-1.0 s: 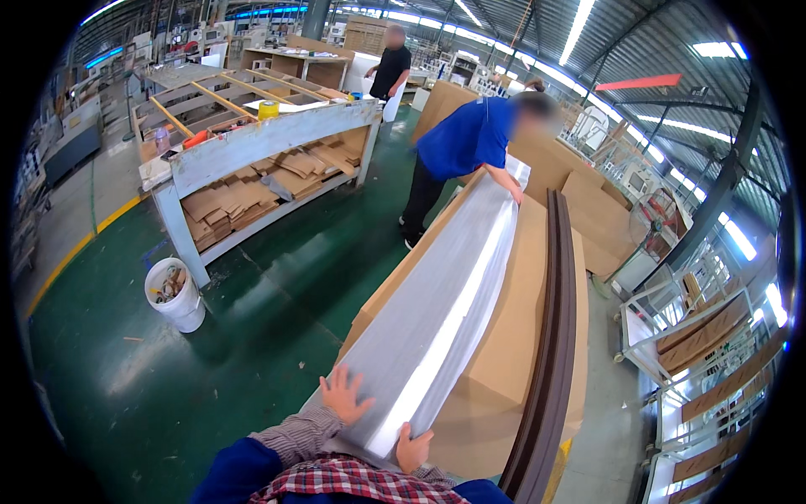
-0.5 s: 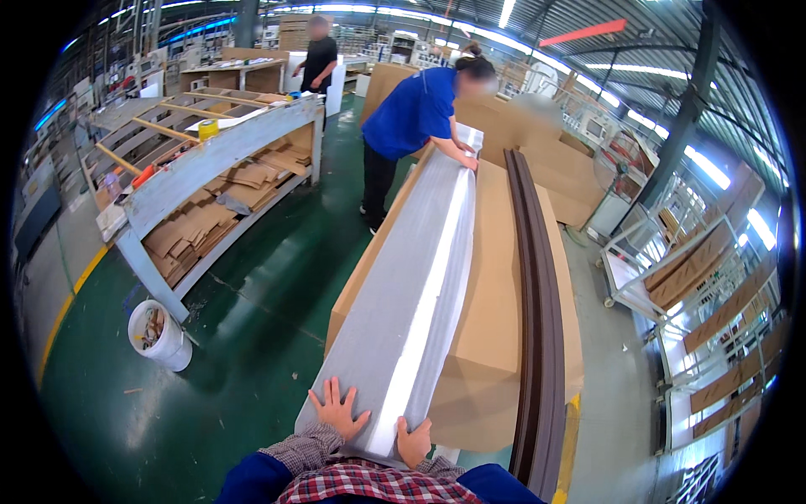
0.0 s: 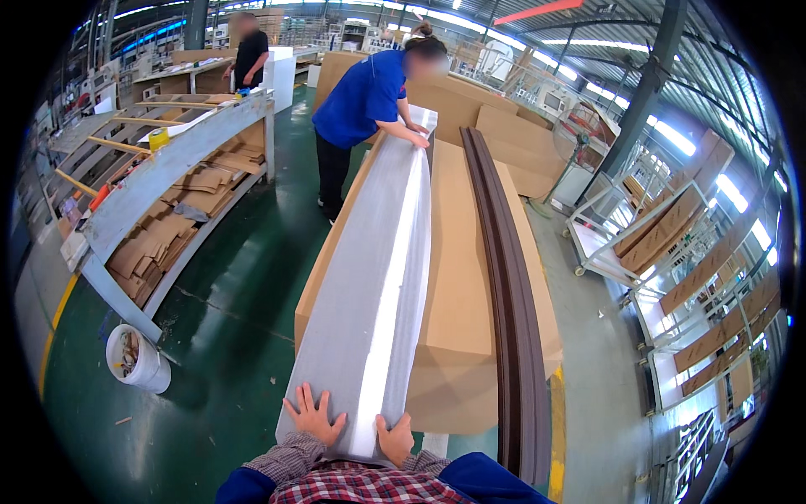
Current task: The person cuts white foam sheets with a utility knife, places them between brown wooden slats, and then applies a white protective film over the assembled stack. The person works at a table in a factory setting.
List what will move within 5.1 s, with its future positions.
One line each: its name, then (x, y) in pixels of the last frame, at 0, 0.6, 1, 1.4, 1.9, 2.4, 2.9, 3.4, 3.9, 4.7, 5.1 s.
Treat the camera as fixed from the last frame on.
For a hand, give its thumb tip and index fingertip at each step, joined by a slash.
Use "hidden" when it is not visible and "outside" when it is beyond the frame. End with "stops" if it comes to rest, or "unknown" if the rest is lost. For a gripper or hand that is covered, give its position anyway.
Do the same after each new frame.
left hand: (344, 417)/(324, 394) (343, 416)/(322, 393) (345, 416)/(325, 392) (357, 411)/(339, 387) (354, 405)/(337, 383) (350, 407)/(335, 386) stops
right hand: (379, 419)/(404, 415) (378, 418)/(403, 416) (381, 418)/(405, 415) (396, 416)/(414, 413) (371, 420)/(390, 408) (386, 413)/(407, 406) stops

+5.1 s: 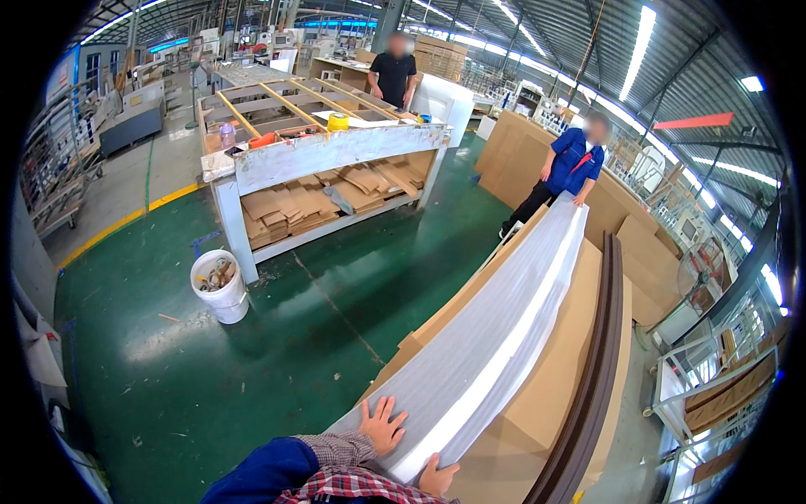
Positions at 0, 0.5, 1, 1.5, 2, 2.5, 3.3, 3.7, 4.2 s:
brown wooden slats: (598, 348) (598, 348) (598, 348) (614, 377) (610, 376) (610, 383) (626, 397) (629, 399) (606, 389)
left hand: (402, 432)/(405, 413) (402, 433)/(405, 415) (392, 428)/(394, 410) (396, 428)/(399, 409) (398, 429)/(401, 410) (397, 430)/(399, 412) (392, 427)/(394, 409) (397, 429)/(398, 410) outside
right hand: (433, 458)/(453, 464) (434, 459)/(452, 464) (428, 454)/(444, 464) outside outside outside outside outside outside

